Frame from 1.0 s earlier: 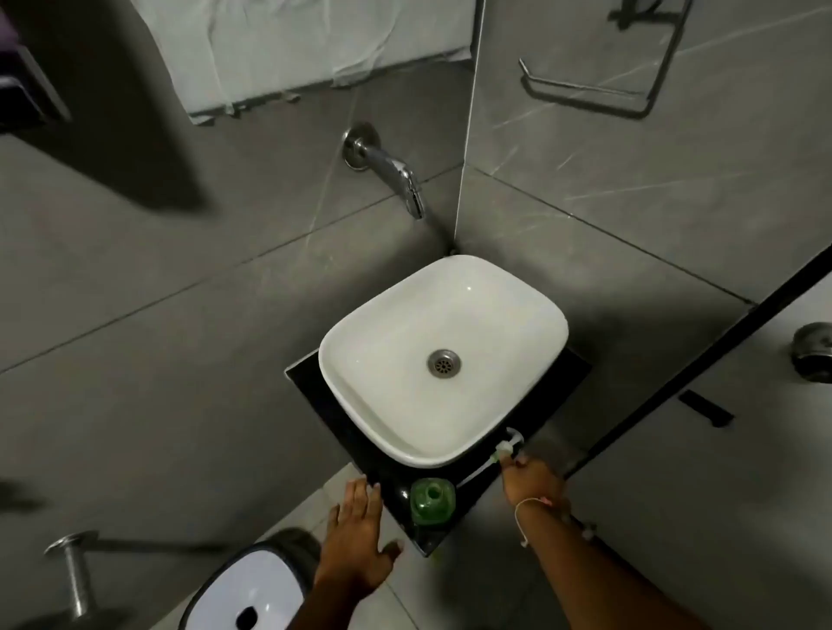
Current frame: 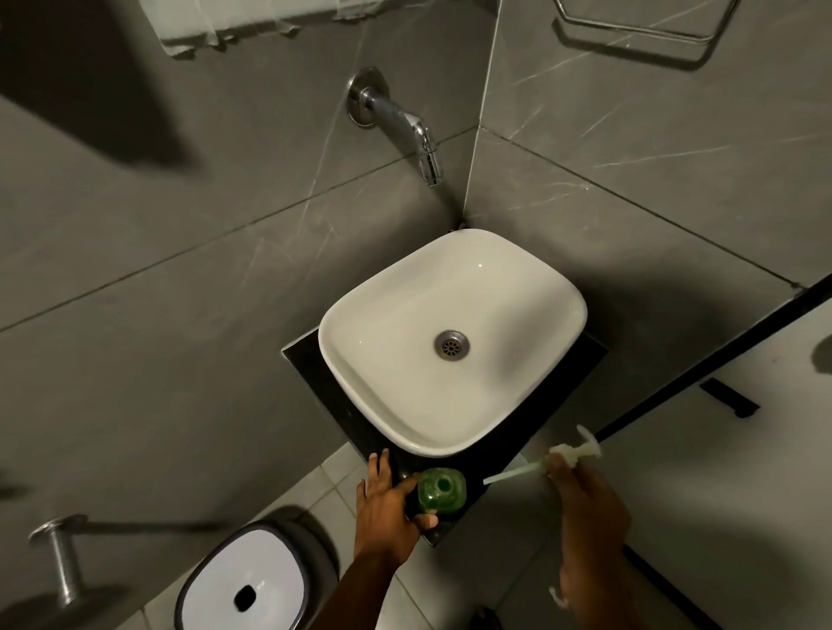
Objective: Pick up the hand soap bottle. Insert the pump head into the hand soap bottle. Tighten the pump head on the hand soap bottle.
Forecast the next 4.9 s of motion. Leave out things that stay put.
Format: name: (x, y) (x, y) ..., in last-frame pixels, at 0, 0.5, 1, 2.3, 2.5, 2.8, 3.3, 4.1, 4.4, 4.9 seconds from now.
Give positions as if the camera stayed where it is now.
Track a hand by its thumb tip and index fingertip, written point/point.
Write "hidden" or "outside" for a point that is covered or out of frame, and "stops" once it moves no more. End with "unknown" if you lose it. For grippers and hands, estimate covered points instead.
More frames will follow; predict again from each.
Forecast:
white soap pump head: (572, 453) (459, 467) (437, 481) (445, 486) (446, 487) (440, 485) (440, 477) (449, 480) stops
right hand: (549, 455)/(546, 454) (449, 485)/(461, 471) (432, 498)/(447, 471) (420, 498)/(452, 483) (429, 501)/(438, 462) (424, 500)/(443, 472) (431, 499)/(442, 469) (423, 498)/(445, 472) (421, 494)/(452, 490) (447, 512)/(460, 455)

